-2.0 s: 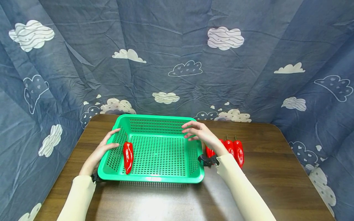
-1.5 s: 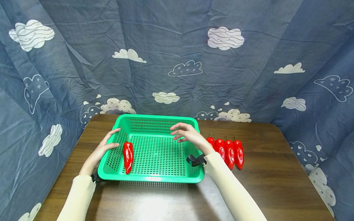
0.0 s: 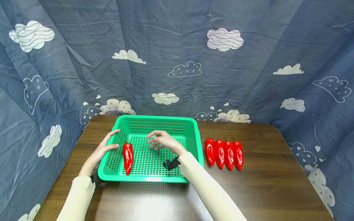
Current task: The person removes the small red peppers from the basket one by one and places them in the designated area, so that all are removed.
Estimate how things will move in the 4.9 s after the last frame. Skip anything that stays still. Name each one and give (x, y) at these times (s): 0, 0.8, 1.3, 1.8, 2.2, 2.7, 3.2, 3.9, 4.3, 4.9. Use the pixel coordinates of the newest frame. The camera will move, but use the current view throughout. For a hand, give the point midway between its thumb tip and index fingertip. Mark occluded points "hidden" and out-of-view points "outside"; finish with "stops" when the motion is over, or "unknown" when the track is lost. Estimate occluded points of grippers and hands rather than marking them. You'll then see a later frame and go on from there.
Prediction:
small red pepper: (128, 158) (128, 158) (128, 158) (128, 158) (128, 158) (126, 158) (131, 156) (141, 149) (145, 147) (152, 143)
right hand: (154, 138) (146, 142) (141, 145) (135, 149) (133, 150) (134, 150) (136, 148) (146, 143) (150, 141) (156, 137)

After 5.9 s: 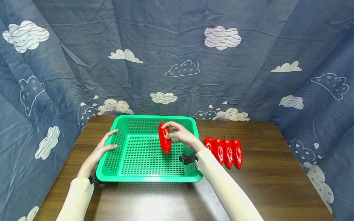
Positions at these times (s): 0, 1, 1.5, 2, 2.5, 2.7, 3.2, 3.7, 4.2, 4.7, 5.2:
small red pepper: (165, 138) (180, 134) (190, 133) (199, 134) (206, 135) (209, 136) (216, 139) (225, 141) (233, 143) (239, 145) (244, 147)
right hand: (169, 132) (185, 128) (194, 128) (203, 128) (211, 129) (214, 130) (221, 132) (229, 135) (237, 136) (242, 138) (248, 139)

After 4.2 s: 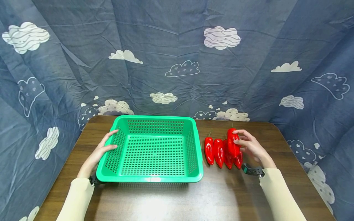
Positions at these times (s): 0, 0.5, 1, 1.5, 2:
small red pepper: (233, 143) (239, 145) (244, 147) (249, 151) (248, 153)
right hand: (237, 136) (242, 138) (248, 140) (252, 143) (250, 145)

